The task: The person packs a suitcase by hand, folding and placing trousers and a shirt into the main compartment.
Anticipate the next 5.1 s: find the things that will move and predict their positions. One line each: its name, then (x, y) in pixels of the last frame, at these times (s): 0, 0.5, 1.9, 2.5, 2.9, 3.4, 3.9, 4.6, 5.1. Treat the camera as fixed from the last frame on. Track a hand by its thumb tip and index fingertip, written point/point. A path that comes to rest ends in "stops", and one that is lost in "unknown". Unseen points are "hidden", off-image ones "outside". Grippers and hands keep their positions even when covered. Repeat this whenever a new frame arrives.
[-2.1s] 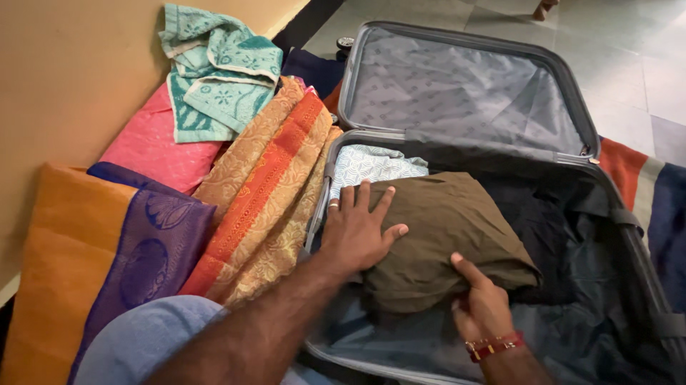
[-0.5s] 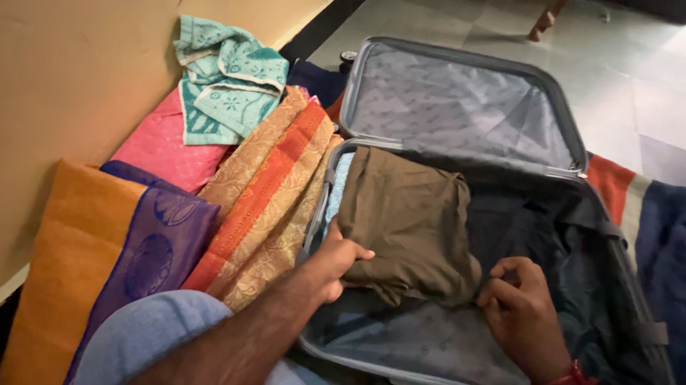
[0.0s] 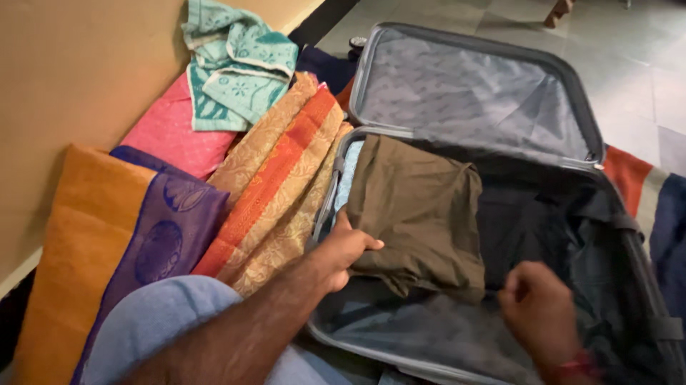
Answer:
folded olive-brown trousers: (414, 217) (417, 219) (412, 233) (416, 216) (415, 221) (411, 227) stops
left hand: (381, 245)/(356, 204) (387, 256)/(356, 207) (405, 190)/(407, 164) (429, 150)/(422, 146) (407, 159)/(413, 147) (410, 190)/(404, 157) (405, 194)/(402, 161) (404, 210)/(405, 176) (404, 211)/(405, 177)
right hand: (502, 284)/(509, 275) (464, 289)/(445, 235) (460, 197)/(465, 179) (469, 150)/(471, 161) (469, 159)/(469, 155) (443, 195)/(457, 174) (422, 194)/(435, 171) (436, 212)/(455, 188) (403, 232)/(420, 194)

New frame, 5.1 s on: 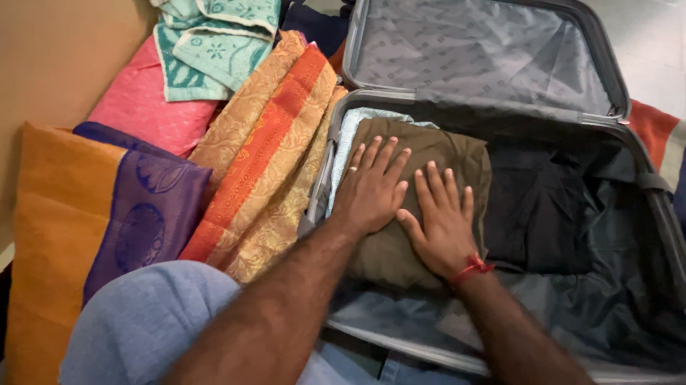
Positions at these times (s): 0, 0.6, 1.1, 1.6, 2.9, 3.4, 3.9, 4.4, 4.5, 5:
left hand: (405, 184)/(407, 148) (405, 186)/(406, 150) (396, 184)/(402, 149) (366, 281)/(420, 214) (392, 191)/(396, 152) (394, 182)/(386, 143) (413, 168)/(405, 128) stops
right hand: (405, 208)/(423, 166) (427, 201)/(447, 167) (406, 229)/(427, 176) (411, 297)/(394, 220) (406, 195)/(411, 159) (427, 184)/(456, 161) (421, 157)/(434, 135) (450, 161)/(478, 142) (444, 161)/(471, 135) (468, 158)/(480, 140)

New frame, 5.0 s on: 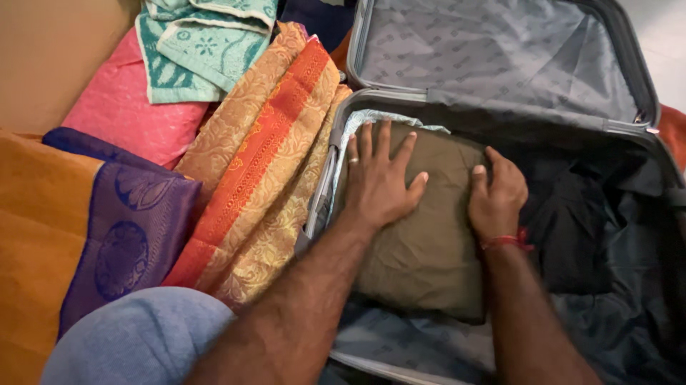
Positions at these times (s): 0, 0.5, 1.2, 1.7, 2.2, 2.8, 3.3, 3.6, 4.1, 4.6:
folded olive-brown trousers: (423, 222) (438, 220) (469, 222) outside (506, 241) (497, 231) stops
left hand: (424, 177)/(412, 131) (466, 169)/(469, 111) (540, 164)/(553, 142) (659, 84)/outside (419, 239)/(432, 220) (482, 243)/(472, 186) (470, 215)/(460, 166) (469, 213)/(459, 164) (485, 211)/(477, 157) (481, 228)/(473, 174)
right hand: (478, 167)/(492, 148) (516, 144)/(503, 138) (482, 264)/(479, 206) outside (511, 298)/(506, 253) (544, 235)/(553, 197) (504, 218)/(518, 177) (574, 204)/(583, 180) (519, 206)/(557, 169) (552, 205)/(588, 160)

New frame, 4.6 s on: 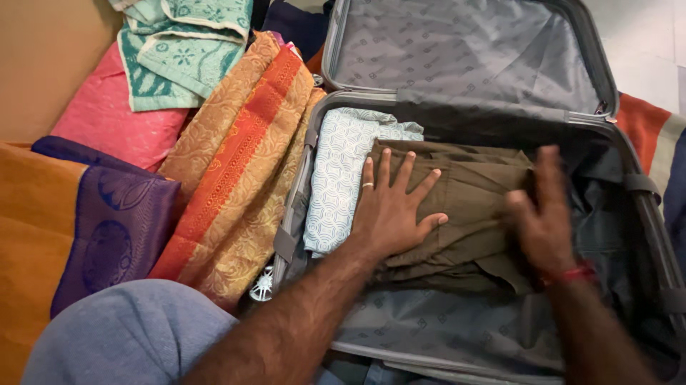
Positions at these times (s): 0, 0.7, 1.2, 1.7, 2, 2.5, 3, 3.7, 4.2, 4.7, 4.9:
folded olive-brown trousers: (452, 216) (452, 216) (452, 216) (452, 216) (452, 216) (452, 216) (468, 216) (497, 201) (469, 233) (460, 231) (514, 200)
left hand: (446, 219)/(437, 168) (450, 205)/(435, 160) (440, 212)/(433, 168) (436, 220)/(435, 176) (440, 250)/(440, 186) (395, 263)/(446, 230) (407, 236)/(418, 220) (421, 212)/(427, 162) (433, 207)/(449, 193) (438, 226)/(440, 218) (475, 209)/(475, 179)
right hand: (511, 194)/(542, 150) (539, 187)/(589, 155) (460, 218)/(482, 173) (454, 229)/(470, 182) (439, 252)/(454, 193) (448, 289)/(445, 210) (452, 270)/(452, 208) (577, 227)/(572, 200) (537, 215)/(512, 221) (515, 260)/(494, 238) (560, 240)/(544, 206)

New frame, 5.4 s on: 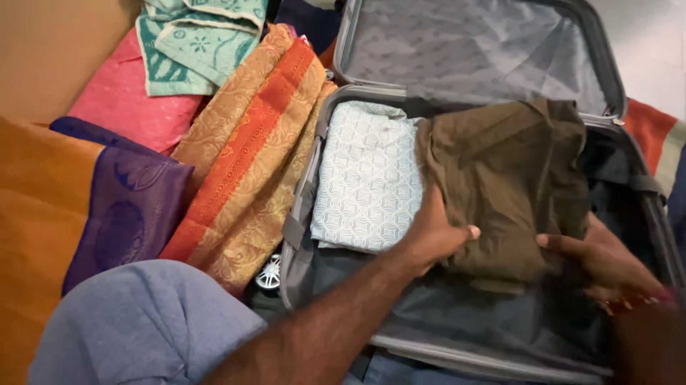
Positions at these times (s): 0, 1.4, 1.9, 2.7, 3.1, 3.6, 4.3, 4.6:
folded olive-brown trousers: (504, 195) (495, 211) (499, 212) (505, 215) stops
left hand: (476, 228)/(441, 171) (514, 217)/(502, 165) (486, 163)/(444, 135) (494, 298)/(517, 221) (489, 297)/(518, 225) (390, 244)/(426, 204) (381, 249)/(417, 205) (383, 251)/(418, 206)
right hand: (538, 240)/(545, 205) (522, 151)/(529, 148) (499, 147)/(509, 142) (536, 167)/(544, 146) (542, 165)/(549, 151) (435, 241)/(445, 191) (444, 259)/(442, 217) (444, 249)/(445, 215)

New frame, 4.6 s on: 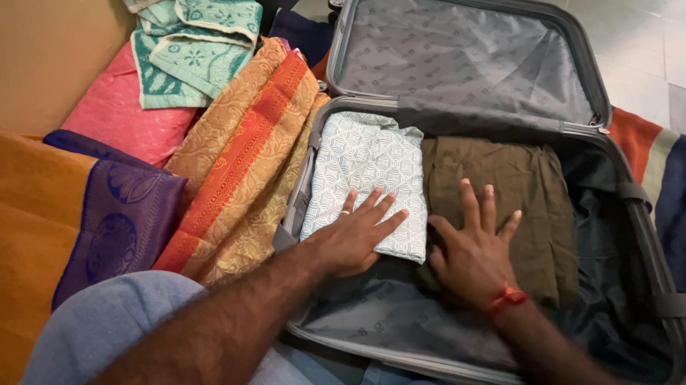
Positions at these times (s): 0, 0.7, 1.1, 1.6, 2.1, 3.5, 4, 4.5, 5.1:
left hand: (373, 256)/(406, 211) (469, 145)/(433, 133) (495, 202)/(486, 160) (518, 243)/(520, 194) (513, 244)/(512, 199) (471, 183)/(459, 143) (473, 222)/(471, 179) (444, 301)/(472, 220) (449, 219)/(440, 171)
right hand: (432, 251)/(433, 219) (545, 203)/(553, 187) (541, 208)/(535, 186) (546, 207)/(537, 186) (527, 164)/(532, 155) (503, 170)/(512, 147) (494, 211)/(513, 178) (488, 309)/(489, 214) (461, 295)/(479, 215)

